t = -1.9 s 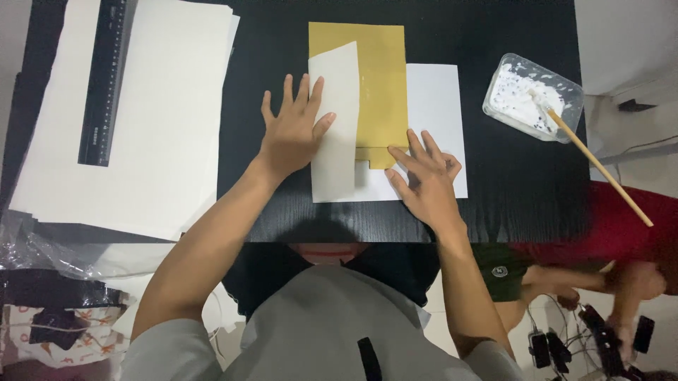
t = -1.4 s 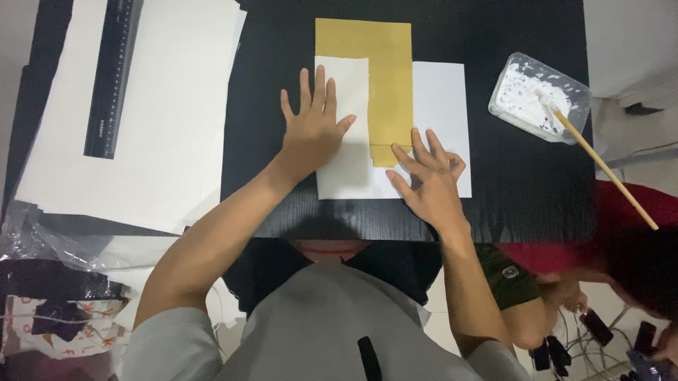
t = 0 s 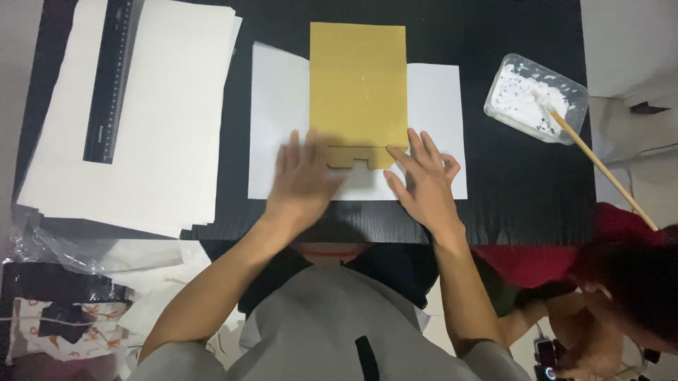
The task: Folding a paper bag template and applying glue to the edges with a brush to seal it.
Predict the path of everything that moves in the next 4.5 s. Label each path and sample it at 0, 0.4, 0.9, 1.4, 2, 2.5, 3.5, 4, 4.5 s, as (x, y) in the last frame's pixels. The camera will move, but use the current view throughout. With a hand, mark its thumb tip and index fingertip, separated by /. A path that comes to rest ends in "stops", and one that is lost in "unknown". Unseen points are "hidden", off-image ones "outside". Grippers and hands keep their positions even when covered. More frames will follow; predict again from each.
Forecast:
white paper sheet: (357, 131) (357, 131) (358, 132) (357, 131) (356, 132) (358, 131) (380, 134) stops
left hand: (345, 179)/(322, 139) (335, 179)/(316, 144) (335, 176)/(317, 146) (317, 168)/(303, 130) (296, 145)/(268, 97) (281, 117)/(257, 104) (343, 138)/(361, 123) (346, 141)/(360, 118) (352, 139)/(362, 119)
right hand: (384, 172)/(388, 150) (384, 173)/(387, 150) (384, 173)/(389, 150) (384, 173)/(389, 149) (381, 173)/(392, 143) (382, 171)/(393, 144) (383, 175)/(394, 148) (392, 172)/(398, 144) (438, 129)/(474, 88)

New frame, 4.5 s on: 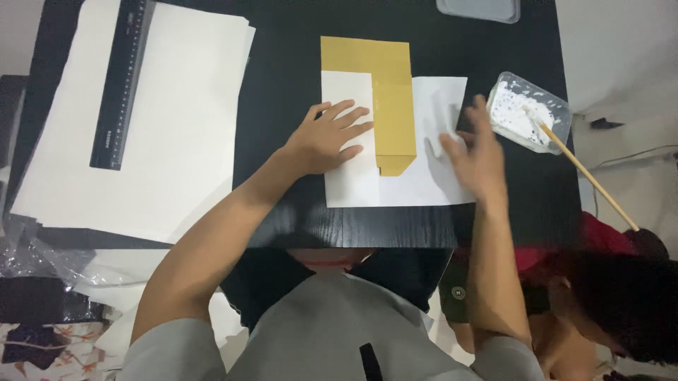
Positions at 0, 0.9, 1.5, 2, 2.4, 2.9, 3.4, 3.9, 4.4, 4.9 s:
white paper sheet: (390, 141) (372, 143) (373, 138) (373, 138) (372, 137) (373, 135) stops
yellow cardboard template: (375, 104) (368, 59) (369, 52) (370, 55) (370, 54) (371, 56) (370, 56) (371, 59) (373, 65) (371, 66)
left hand: (360, 146)/(369, 126) (365, 149)/(362, 109) (359, 146)/(370, 116) (319, 104)/(327, 86) (301, 157)/(333, 139) (297, 206)/(325, 188) (346, 150)/(355, 148) (355, 127)/(371, 115) stops
right hand: (445, 137)/(479, 97) (375, 148)/(380, 149) (379, 110)/(367, 88) (370, 116)/(366, 89) (369, 114)/(366, 88) (369, 111)/(366, 85) (371, 113)/(366, 86) (387, 113)/(380, 80) (396, 155)/(423, 129) (395, 215)/(422, 186)

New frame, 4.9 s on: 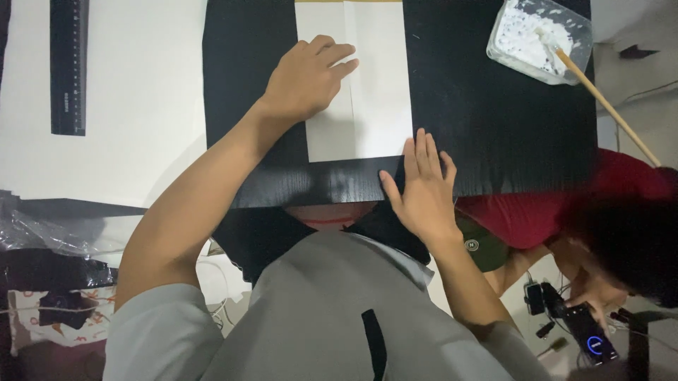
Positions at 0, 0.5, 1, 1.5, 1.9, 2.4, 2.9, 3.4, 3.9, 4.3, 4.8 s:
white paper sheet: (355, 81) (354, 82) (374, 78) (384, 91) (383, 90) (380, 93) (379, 87) (387, 85) (382, 93) stops
yellow cardboard template: (347, 1) outside (361, 38) (360, 36) (350, 39) (345, 46) (344, 43) (352, 43) (350, 44) (352, 39) (348, 47)
wooden glue brush: (600, 98) (600, 98) (600, 98) (600, 98) (600, 98) (600, 98) (600, 98) (600, 98) (645, 68) (656, 38) (644, 32)
left hand: (336, 75)/(352, 59) (337, 74)/(351, 59) (331, 74)/(340, 65) (363, 67)/(366, 70) (385, 78)/(402, 67) (379, 89)/(397, 69) (384, 84)/(396, 63) (392, 84)/(407, 61) (385, 94)/(403, 71) (391, 87)/(407, 65) (394, 96)/(408, 68)
right hand: (384, 174)/(413, 141) (382, 184)/(391, 155) (418, 167)/(444, 130) (432, 170)/(449, 145) (436, 170)/(450, 149) (519, 157)/(541, 141) (509, 150)/(528, 132) (527, 142)/(551, 126) (615, 79)/(614, 69) (611, 48)/(618, 57) (597, 37)/(585, 54)

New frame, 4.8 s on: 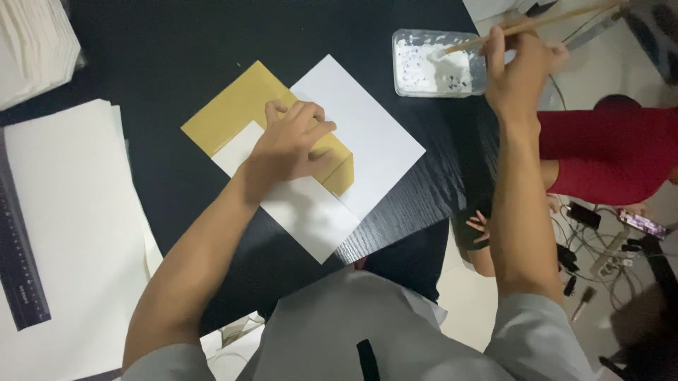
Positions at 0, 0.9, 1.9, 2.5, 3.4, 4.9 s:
wooden glue brush: (525, 28) (505, 45) (489, 59) (410, 78) (399, 80) (415, 98)
left hand: (334, 154)/(335, 126) (332, 143)/(332, 119) (333, 147)/(336, 116) (332, 148)/(337, 114) stops
right hand: (492, 30)/(489, 44) (478, 40)/(479, 36) (475, 44)/(475, 50) (399, 72)/(401, 68) (388, 73)/(391, 70) (406, 84)/(406, 87)

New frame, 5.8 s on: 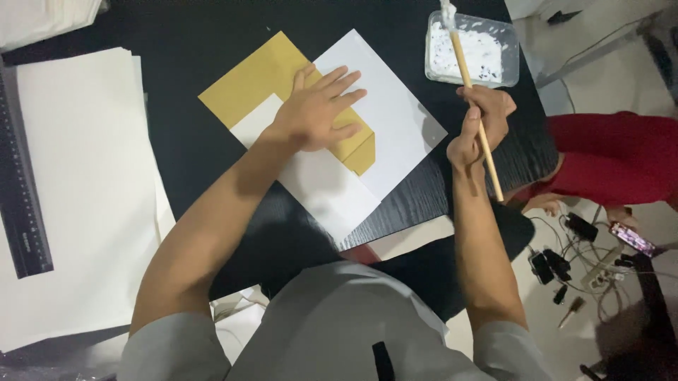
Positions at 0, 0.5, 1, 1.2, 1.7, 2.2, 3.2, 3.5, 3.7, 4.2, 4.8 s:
wooden glue brush: (474, 101) (475, 99) (476, 103) (469, 102) (464, 105) (463, 104) (473, 115) (479, 119) (480, 123) (489, 133) (498, 144)
right hand: (472, 109)/(462, 91) (472, 106)/(463, 87) (458, 91)/(454, 85) (450, 88)/(444, 86) (441, 90)/(436, 88) (441, 94)/(434, 90) (454, 99)/(444, 99) (458, 108)/(449, 102) (460, 113)/(452, 105) (468, 126)/(461, 116) (479, 132)/(468, 129)

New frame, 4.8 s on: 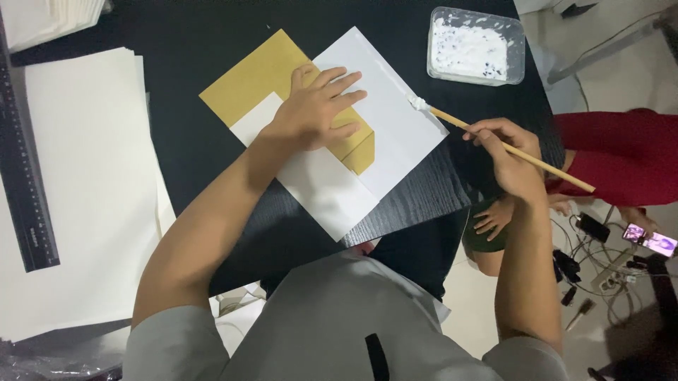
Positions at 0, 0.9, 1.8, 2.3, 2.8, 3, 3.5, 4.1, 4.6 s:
wooden glue brush: (502, 145) (525, 155) (560, 153) (527, 151) (538, 159) (566, 145) (581, 42) (532, 17) (551, 13)
right hand: (484, 133)/(472, 129) (500, 145)/(490, 135) (532, 137)/(531, 127) (497, 139)/(499, 131) (505, 149)/(503, 140) (544, 135)/(537, 128) (557, 31)/(547, 44) (503, 12)/(497, 29) (509, 14)/(502, 31)

